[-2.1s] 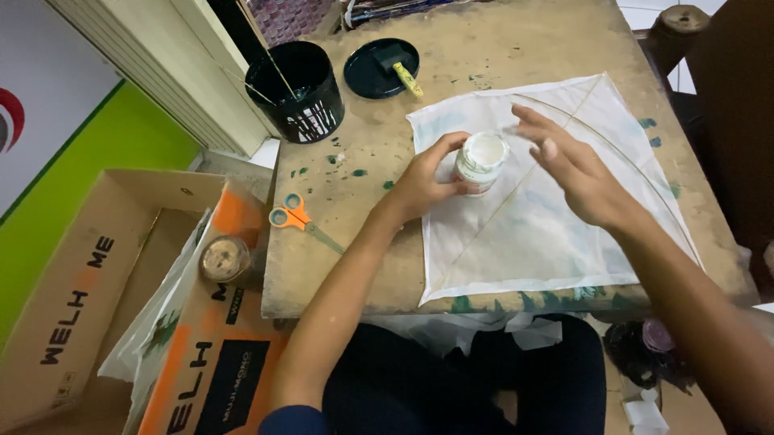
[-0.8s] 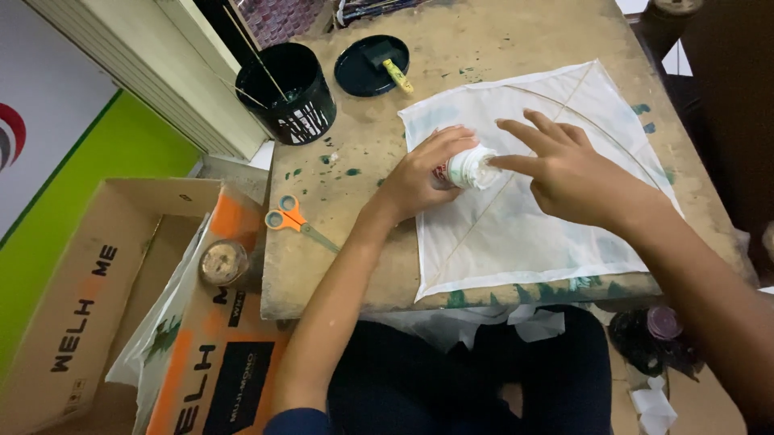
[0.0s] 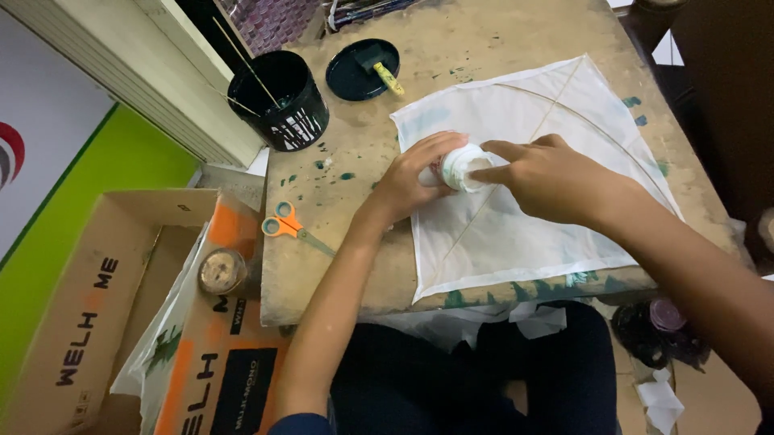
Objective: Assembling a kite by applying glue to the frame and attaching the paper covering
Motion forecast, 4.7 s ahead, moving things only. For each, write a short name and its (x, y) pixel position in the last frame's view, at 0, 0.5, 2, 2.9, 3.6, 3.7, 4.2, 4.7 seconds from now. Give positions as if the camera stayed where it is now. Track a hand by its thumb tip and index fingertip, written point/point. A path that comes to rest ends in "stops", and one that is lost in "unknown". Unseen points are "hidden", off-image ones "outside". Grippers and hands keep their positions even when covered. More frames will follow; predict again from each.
white glue jar with red label: (457, 169) (439, 150) (455, 166) (458, 165) (456, 161) (457, 161) (463, 159) (425, 143)
left hand: (465, 191)/(467, 141) (448, 181)/(431, 105) (463, 189)/(463, 138) (463, 177)/(462, 139) (457, 185)/(457, 137) (460, 185)/(459, 137) (469, 184)/(464, 133) (438, 167)/(397, 102)
right hand: (528, 182)/(486, 180) (485, 182)/(476, 112) (495, 220)/(473, 159) (480, 226)/(471, 181) (490, 217)/(475, 179) (489, 214)/(480, 180) (491, 216)/(484, 178) (624, 132)/(616, 93)

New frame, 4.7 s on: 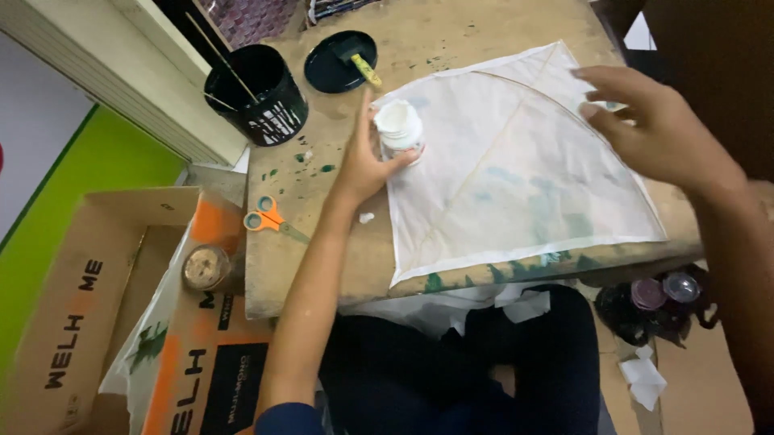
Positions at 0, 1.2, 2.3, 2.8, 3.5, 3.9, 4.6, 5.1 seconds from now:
white paper kite with bamboo frame: (508, 167) (489, 160) (486, 155) (488, 156) (487, 155) (489, 156) (479, 152) (480, 149)
left hand: (413, 157)/(369, 93) (561, 128)/(604, 89) (565, 135)/(602, 87) (567, 137)/(600, 90) (562, 135)/(598, 89) (599, 132)/(599, 88) (602, 141)/(610, 91) (596, 141)/(599, 80)
right hand: (588, 112)/(579, 73) (592, 166)/(597, 134) (620, 171)/(624, 132) (646, 188)/(636, 164) (623, 200)/(629, 161) (608, 220)/(623, 170) (619, 238)/(636, 196) (598, 199)/(617, 155)

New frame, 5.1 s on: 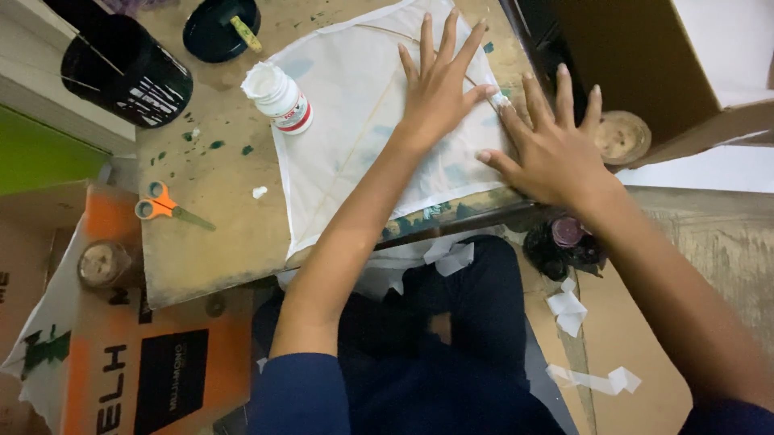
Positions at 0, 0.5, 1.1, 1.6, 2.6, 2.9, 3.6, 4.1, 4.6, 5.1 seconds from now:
white paper kite with bamboo frame: (387, 111) (387, 114) (387, 116) (389, 112) (393, 114) (389, 114) (406, 126) stops
left hand: (494, 89)/(483, 24) (490, 88)/(467, 15) (486, 76)/(486, 33) (513, 117)/(500, 45) (517, 120)/(493, 48) (514, 116)/(490, 49) (510, 117)/(526, 93) (505, 133)/(537, 118) (506, 133)/(525, 130) (530, 147)/(532, 139)
right hand: (484, 150)/(506, 102) (502, 197)/(524, 140) (515, 204)/(544, 144) (512, 212)/(533, 149) (519, 237)/(542, 158) (534, 213)/(561, 145) (547, 184)/(559, 131) (557, 192)/(574, 126) (553, 187)/(576, 126) (553, 191)/(568, 141)

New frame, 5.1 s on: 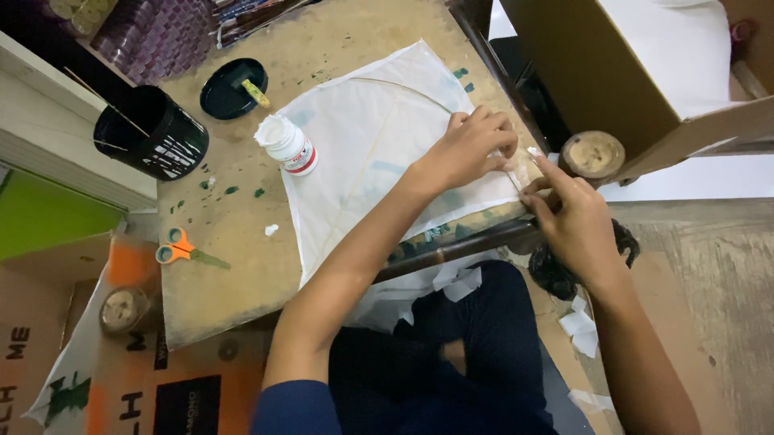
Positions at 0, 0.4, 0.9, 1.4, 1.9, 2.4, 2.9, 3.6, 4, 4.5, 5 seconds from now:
left hand: (505, 167)/(506, 160) (507, 180)/(511, 173) (507, 181)/(507, 176) (500, 176)/(507, 173) (500, 177)/(503, 174) (501, 178)/(509, 168) (497, 179)/(504, 179) (486, 194)/(504, 184) (487, 195)/(506, 180) (476, 149)/(487, 140) (479, 139)/(496, 138)
right hand: (530, 203)/(535, 157) (531, 202)/(558, 141) (526, 201)/(557, 142) (525, 200)/(560, 145) (521, 198)/(552, 145) (519, 199)/(556, 150) (523, 194)/(555, 150) (517, 215)/(524, 178) (513, 226)/(518, 184) (537, 197)/(541, 148) (506, 168)/(535, 119)

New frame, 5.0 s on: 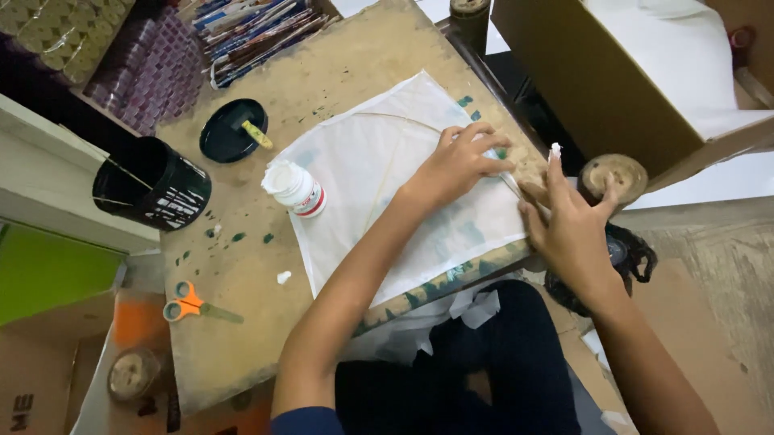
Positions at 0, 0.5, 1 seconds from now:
left hand: (491, 172)/(509, 169) (490, 167)/(506, 164) (489, 173)/(490, 172)

